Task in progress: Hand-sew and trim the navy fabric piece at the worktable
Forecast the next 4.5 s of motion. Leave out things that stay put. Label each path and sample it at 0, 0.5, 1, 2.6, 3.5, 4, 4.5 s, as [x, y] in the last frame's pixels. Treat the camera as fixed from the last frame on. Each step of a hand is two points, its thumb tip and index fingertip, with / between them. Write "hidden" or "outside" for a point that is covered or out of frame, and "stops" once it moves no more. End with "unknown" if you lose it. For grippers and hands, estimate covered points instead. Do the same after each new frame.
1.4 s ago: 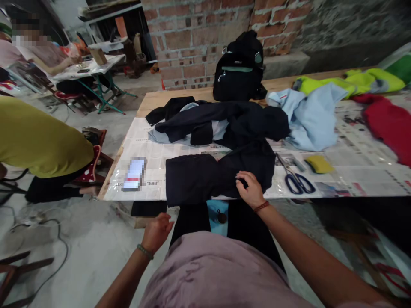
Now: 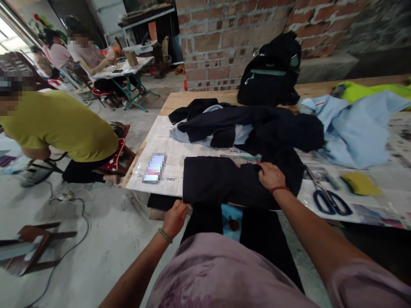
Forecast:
navy fabric piece: [234, 182] [234, 181] [229, 180] [231, 180] [239, 140] [235, 164] [234, 164]
left hand: [187, 208]/[189, 212] [170, 238]/[173, 235] [197, 182]/[198, 184] [195, 155]/[197, 151] [174, 131]/[176, 129] [180, 182]/[184, 180] [227, 183]/[230, 175]

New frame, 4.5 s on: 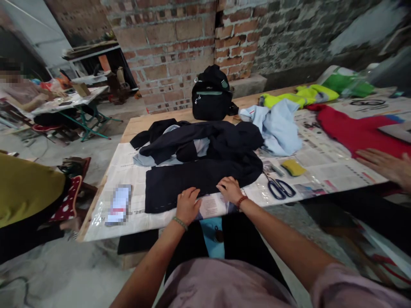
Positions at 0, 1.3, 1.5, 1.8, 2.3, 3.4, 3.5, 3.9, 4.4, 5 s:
dark-handled scissors: [275, 183] [275, 183] [275, 183] [275, 183] [275, 183] [275, 183] [275, 183] [275, 183] [273, 181] [277, 227]
left hand: [198, 200]/[199, 192] [199, 190]/[199, 192] [195, 190]/[197, 186] [204, 196]/[206, 194] [202, 193]/[205, 195] stops
right hand: [217, 186]/[218, 189] [210, 191]/[208, 194] [211, 191]/[209, 194] [211, 190]/[209, 194] [211, 191]/[209, 194] [210, 190]/[209, 193] [210, 190]/[209, 193] [253, 191]/[248, 188] [276, 189]/[274, 181] [275, 227]/[269, 225]

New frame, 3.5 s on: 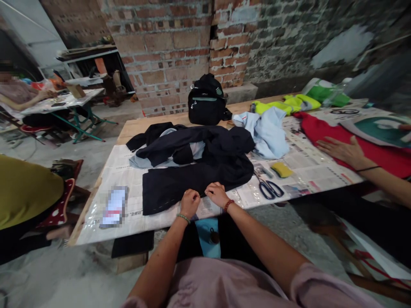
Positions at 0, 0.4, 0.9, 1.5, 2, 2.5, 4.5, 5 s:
dark-handled scissors: [265, 184] [265, 184] [264, 182] [268, 224] [225, 225] [224, 224] [262, 182] [266, 186]
left hand: [196, 196]/[199, 198] [196, 195]/[199, 198] [197, 194]/[199, 197] [196, 196]/[200, 198] [196, 196]/[199, 198] [196, 196]/[200, 198] [204, 214]/[207, 215] [144, 306]/outside
right hand: [206, 191]/[205, 194] [247, 192]/[241, 189] [267, 189]/[265, 182] [266, 224]/[261, 223] [227, 226]/[220, 226] [224, 223]/[219, 225] [265, 184]/[267, 181] [222, 189]/[219, 188]

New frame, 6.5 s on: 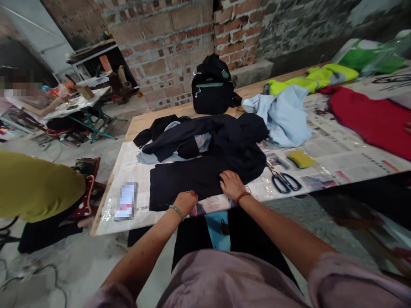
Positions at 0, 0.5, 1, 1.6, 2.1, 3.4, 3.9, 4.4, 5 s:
navy fabric piece: [204, 175] [204, 176] [205, 177] [208, 181] [208, 181] [205, 177] [212, 180] [210, 182] [218, 183]
left hand: [193, 199]/[194, 201] [191, 202]/[192, 203] [171, 209]/[173, 211] [124, 287]/[122, 293] [163, 280]/[167, 277] [165, 205]/[159, 198] [155, 190]/[155, 188] unknown

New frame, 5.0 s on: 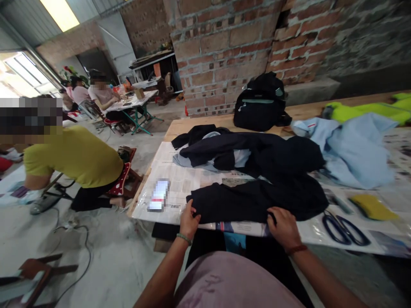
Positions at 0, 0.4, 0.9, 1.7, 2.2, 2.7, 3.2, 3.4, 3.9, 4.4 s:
navy fabric piece: [250, 201] [251, 202] [240, 199] [242, 198] [246, 200] [240, 192] [237, 181] [233, 209] [233, 217] [229, 218]
left hand: [198, 215]/[192, 200] [200, 204]/[197, 206] [198, 201]/[199, 198] [199, 202]/[200, 198] [195, 201]/[196, 201] [188, 183]/[189, 181] [181, 161]/[180, 159] [191, 177]/[188, 176] [193, 188]/[194, 187] [193, 188]/[193, 188]
right hand: [270, 215]/[267, 210] [270, 215]/[266, 211] [271, 212]/[266, 207] [278, 211]/[273, 206] [274, 212]/[271, 208] [277, 198]/[270, 196] [308, 176]/[301, 181] [296, 187]/[293, 193] [269, 193]/[260, 188] [259, 198]/[257, 199]

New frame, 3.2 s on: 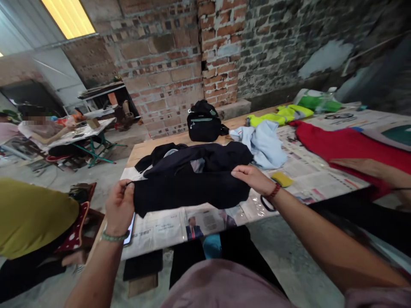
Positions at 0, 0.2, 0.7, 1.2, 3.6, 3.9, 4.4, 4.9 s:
navy fabric piece: [193, 190] [198, 215] [203, 223] [200, 225] [199, 214] stops
dark-handled scissors: [266, 203] [266, 203] [266, 203] [266, 203] [266, 203] [267, 193] [264, 179] [267, 181]
left hand: [134, 185]/[134, 184] [151, 198]/[149, 198] [162, 209]/[163, 209] [162, 209]/[163, 209] [165, 196]/[164, 194] stops
right hand: [231, 173]/[231, 177] [230, 182]/[231, 187] [223, 192]/[217, 191] [219, 200]/[218, 201] [243, 191]/[240, 188] [271, 201]/[272, 194] [267, 184]/[268, 183] [286, 178]/[287, 178]

